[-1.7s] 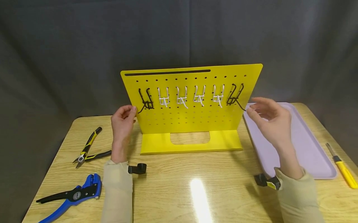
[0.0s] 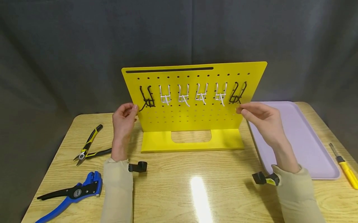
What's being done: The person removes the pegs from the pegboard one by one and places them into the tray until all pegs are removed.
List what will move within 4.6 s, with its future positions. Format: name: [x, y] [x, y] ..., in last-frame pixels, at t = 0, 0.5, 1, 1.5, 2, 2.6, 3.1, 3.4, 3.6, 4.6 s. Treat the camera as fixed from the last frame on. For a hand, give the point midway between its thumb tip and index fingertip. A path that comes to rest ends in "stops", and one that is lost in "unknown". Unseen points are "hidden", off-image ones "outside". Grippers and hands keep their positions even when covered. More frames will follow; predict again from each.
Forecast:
black wire peg hook: [237, 95] [237, 95] [237, 96] [238, 96] [242, 101] [250, 108] [263, 112] [263, 114] [262, 114] [258, 118]
right hand: [238, 110] [238, 109] [238, 110] [240, 109] [245, 111] [254, 117] [268, 119] [268, 117] [268, 115] [263, 113]

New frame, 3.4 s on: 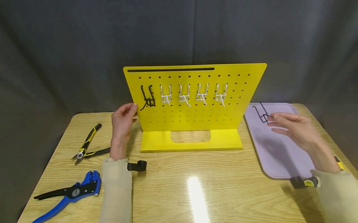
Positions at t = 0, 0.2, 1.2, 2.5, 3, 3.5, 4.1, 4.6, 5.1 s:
right hand: [267, 117] [266, 116] [262, 114] [262, 109] [262, 104] [243, 107] [226, 109] [219, 107] [219, 105]

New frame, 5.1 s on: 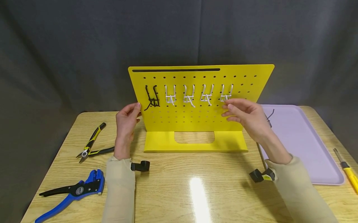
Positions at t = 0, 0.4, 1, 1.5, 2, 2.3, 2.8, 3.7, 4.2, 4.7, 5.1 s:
white wire peg hook: [226, 95] [226, 96] [229, 97] [244, 104] [261, 111] [272, 115] [291, 116] [285, 124] [282, 121] [278, 119] [279, 118]
right hand: [224, 106] [223, 107] [227, 107] [241, 115] [260, 119] [272, 119] [289, 120] [286, 121] [282, 117] [280, 115] [280, 112]

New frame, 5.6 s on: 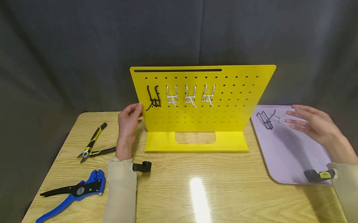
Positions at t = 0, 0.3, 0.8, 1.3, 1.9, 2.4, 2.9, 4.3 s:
white wire peg hook: [208, 96] [208, 96] [208, 96] [208, 96] [208, 96] [208, 95] [209, 95] [255, 115]
right hand: [286, 109] [278, 105] [238, 113] [215, 105] [208, 104] [208, 105] [208, 107] [252, 125]

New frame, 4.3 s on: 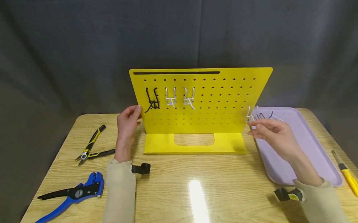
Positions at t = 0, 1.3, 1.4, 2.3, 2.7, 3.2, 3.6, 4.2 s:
white wire peg hook: [252, 116] [292, 125] [292, 126] [290, 131] [294, 134] stops
right hand: [250, 126] [293, 125] [294, 127] [293, 127] [301, 121] [282, 111] [243, 107] [211, 112]

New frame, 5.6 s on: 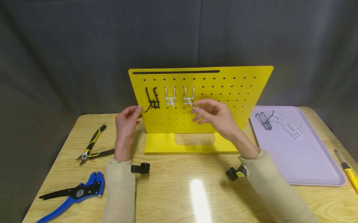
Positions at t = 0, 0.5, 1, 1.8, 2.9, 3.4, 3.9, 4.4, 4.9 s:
white wire peg hook: [189, 98] [189, 99] [189, 98] [190, 98] [214, 105] [231, 114] [253, 121] [270, 128] [270, 135]
right hand: [194, 109] [193, 109] [191, 109] [191, 109] [214, 114] [230, 121] [250, 125] [269, 130] [273, 133]

